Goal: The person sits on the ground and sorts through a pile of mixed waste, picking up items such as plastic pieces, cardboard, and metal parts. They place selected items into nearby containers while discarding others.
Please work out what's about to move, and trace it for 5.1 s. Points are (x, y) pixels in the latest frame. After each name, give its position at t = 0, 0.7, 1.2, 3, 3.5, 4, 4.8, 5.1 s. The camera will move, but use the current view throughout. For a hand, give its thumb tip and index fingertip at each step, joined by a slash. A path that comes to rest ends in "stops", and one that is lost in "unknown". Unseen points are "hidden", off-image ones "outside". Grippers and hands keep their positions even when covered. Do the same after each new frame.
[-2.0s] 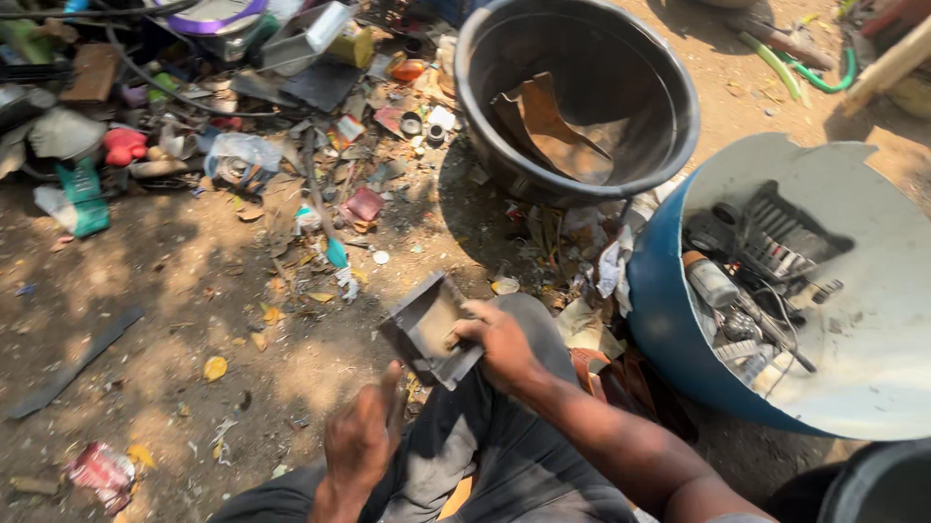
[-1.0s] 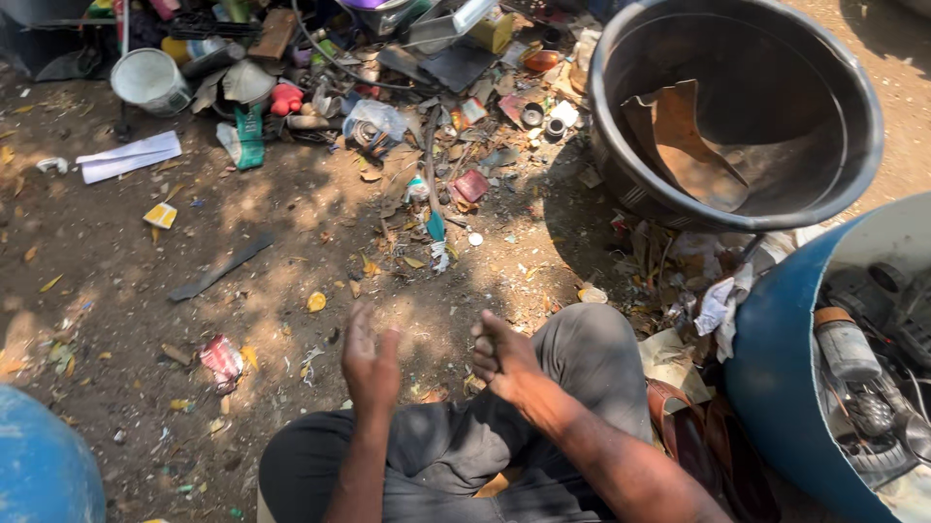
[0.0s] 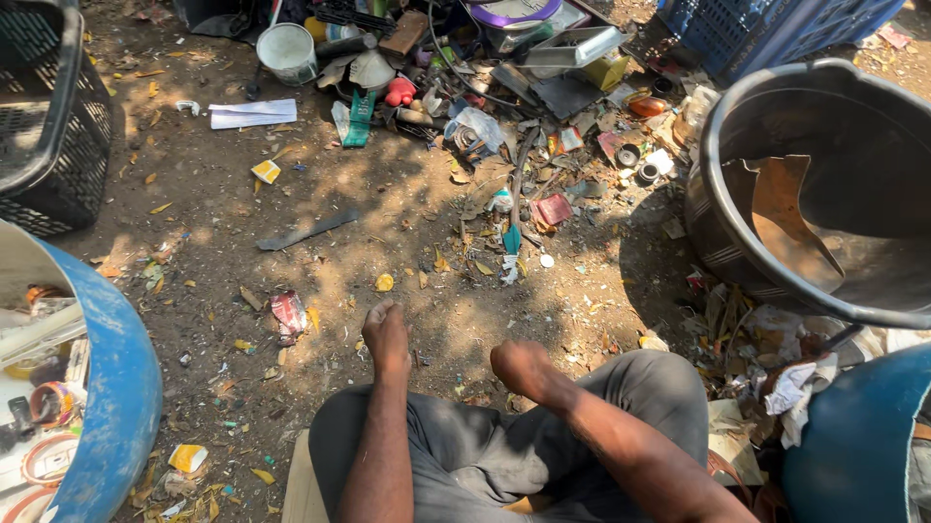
curved brown hose piece: (518, 177) (516, 168) (481, 256) (521, 365) stops
crumpled clear plastic bag: (695, 116) (695, 116) (695, 116) hidden (642, 109) (670, 127) (730, 123) (735, 141)
left hand: (396, 305)/(394, 301) (416, 301)/(407, 297) (418, 308)/(410, 307) (436, 195)/(419, 190) (436, 204)/(425, 195) (446, 201)/(436, 189) (448, 194)/(440, 183) (446, 190)/(438, 182)
right hand: (493, 365)/(493, 364) (502, 220)/(521, 224) (501, 303)/(509, 293) unknown

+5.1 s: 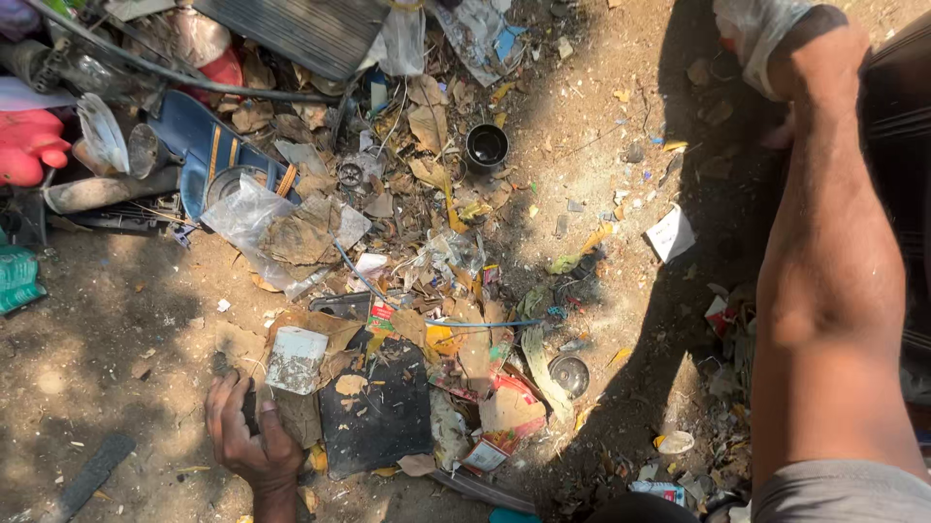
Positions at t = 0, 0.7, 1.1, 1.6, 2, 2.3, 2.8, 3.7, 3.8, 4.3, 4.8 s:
brown cardboard strip: hidden (440, 106) (346, 21) (405, 483) (514, 440) (514, 440) (514, 440) (684, 385) (573, 463) (818, 417) (789, 425)
crumpled clear plastic bag: (756, 32) (523, 188) (406, 29) (467, 445) outside outside outside outside outside outside outside
left hand: (261, 401)/(242, 380) (259, 414)/(240, 390) (260, 420)/(243, 397) (230, 432)/(202, 405) (246, 429)/(212, 400) (252, 444)/(207, 417) outside outside outside outside outside
right hand: (731, 75)/(745, 79) (539, 203)/(546, 187) (423, 23)/(434, 6) (413, 431)/(373, 409) unknown

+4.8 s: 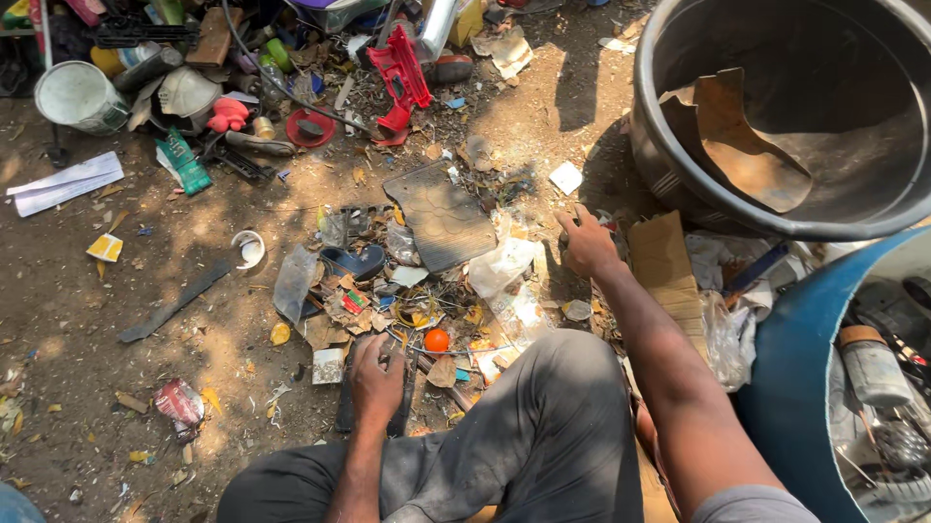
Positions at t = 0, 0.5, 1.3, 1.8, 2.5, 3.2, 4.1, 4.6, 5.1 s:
curved brown hose piece: (451, 391) (451, 391) (451, 391) (451, 391) hidden hidden (417, 328) (400, 309) (556, 370)
black tablet back cover: (375, 392) (375, 392) (375, 392) (375, 392) (375, 392) (375, 392) (356, 341) (308, 354) (366, 340)
dark ribbed mat: (441, 215) (450, 206) (406, 293) hidden hidden hidden hidden hidden hidden
blue sandal with grey sole: (352, 261) (352, 261) (355, 253) (357, 249) (323, 233) (528, 303) hidden hidden hidden
left hand: (399, 351)/(385, 334) (441, 255)/(442, 251) (269, 317)/(253, 299) (371, 261)/(373, 252) (336, 252)/(288, 228) (350, 351)/(339, 336) (356, 339)/(338, 336) (317, 341)/(305, 354) (424, 328)/(409, 328)
right hand: (573, 248)/(561, 221) (728, 261)/(709, 237) (409, 299)/(413, 287) (738, 130)/(734, 116) (432, 311)/(431, 284) (544, 294)/(537, 294) (426, 372)/(438, 359) (439, 346)/(440, 328) (699, 444)/(692, 420)

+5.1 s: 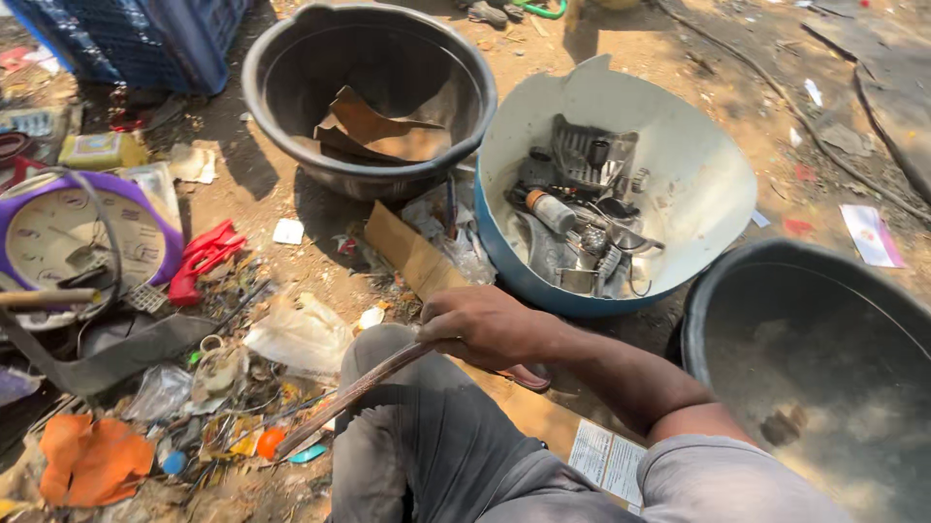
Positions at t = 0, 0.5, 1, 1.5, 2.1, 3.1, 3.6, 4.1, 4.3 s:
curved brown hose piece: (356, 389) (437, 318) hidden hidden hidden hidden hidden hidden hidden
black tablet back cover: (172, 519) (211, 439) (255, 349) (558, 240) (549, 282) stops
long black plastic casing: hidden hidden hidden hidden hidden (95, 358) (193, 494) stops
small green circuit board: hidden hidden hidden hidden hidden (121, 368) (236, 474) stops
left hand: (222, 461)/(216, 473) (324, 341)/(319, 339) (276, 340)/(264, 325) (454, 335)/(460, 335) outside (151, 516)/(146, 520) outside outside outside
right hand: (438, 353)/(426, 342) (561, 260)/(543, 240) (418, 184)/(419, 145) (581, 239)/(583, 218) (424, 323)/(412, 296) (115, 360)/(106, 366) (220, 468)/(241, 454) (215, 491)/(235, 454) (220, 497)/(236, 463)

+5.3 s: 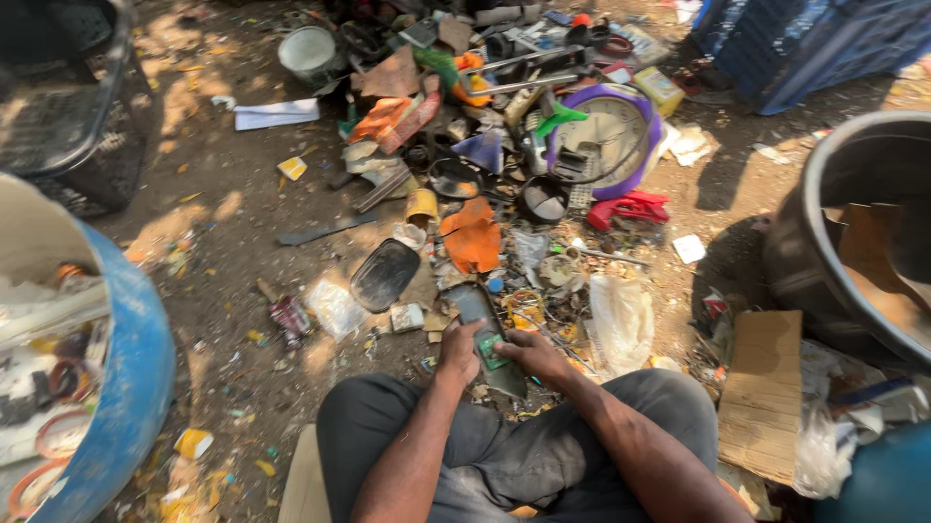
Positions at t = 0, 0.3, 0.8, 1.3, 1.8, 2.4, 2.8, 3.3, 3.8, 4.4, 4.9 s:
long black plastic casing: (483, 337) (492, 337) (453, 327) (484, 308) (500, 335) (481, 315) (509, 308) (497, 331) (475, 318) (492, 328) (517, 327)
small green circuit board: (493, 350) (497, 352) (478, 344) (501, 332) (506, 353) (505, 336) (523, 334) (514, 364) (492, 353) (503, 347) (513, 341)
left hand: (472, 315)/(471, 308) (487, 322)/(489, 319) (466, 326)/(465, 329) (454, 310)/(470, 310) (493, 310)/(497, 315) (482, 314)/(477, 317) (509, 315)/(509, 311) (502, 322)/(496, 332) (485, 306)/(467, 306) (502, 324)/(489, 329) (465, 306)/(488, 308)
right hand: (494, 346)/(489, 343) (494, 351)/(496, 350) (474, 355)/(484, 314) (494, 347)/(506, 315) (502, 344)/(502, 341) (491, 346)/(500, 313) (513, 344)/(534, 320) (507, 374)/(527, 329) (502, 343)/(505, 351) (500, 351)/(495, 360) (519, 334)/(508, 329)

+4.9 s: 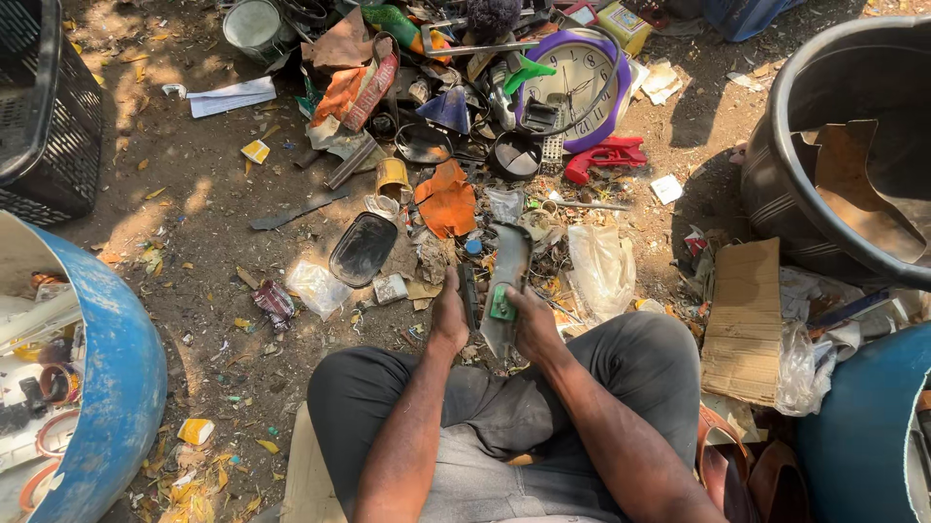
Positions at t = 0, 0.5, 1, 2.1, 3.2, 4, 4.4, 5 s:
long black plastic casing: (505, 288) (527, 285) (515, 288) (473, 293) (520, 267) hidden hidden hidden
small green circuit board: (502, 302) (526, 296) (510, 299) hidden hidden hidden hidden hidden
black rounded tray: (362, 248) (362, 248) (362, 248) (362, 248) (403, 220) (496, 321) stops
small white square box: (390, 289) (390, 289) (390, 289) (390, 289) (390, 289) (510, 283) (522, 271) (547, 266)
left hand: (452, 271)/(477, 272) (423, 265)/(444, 269) (512, 317)/(492, 276) outside (387, 229)/(386, 232) (470, 262)/(463, 262) (436, 268)/(440, 281) (409, 250)/(416, 255)
right hand: (507, 295)/(496, 290) (537, 281)/(529, 271) (527, 283)/(522, 263) (477, 308)/(476, 277) (513, 262)/(509, 251) (510, 272)/(509, 259) (522, 271)/(528, 253) (540, 268)/(538, 268)

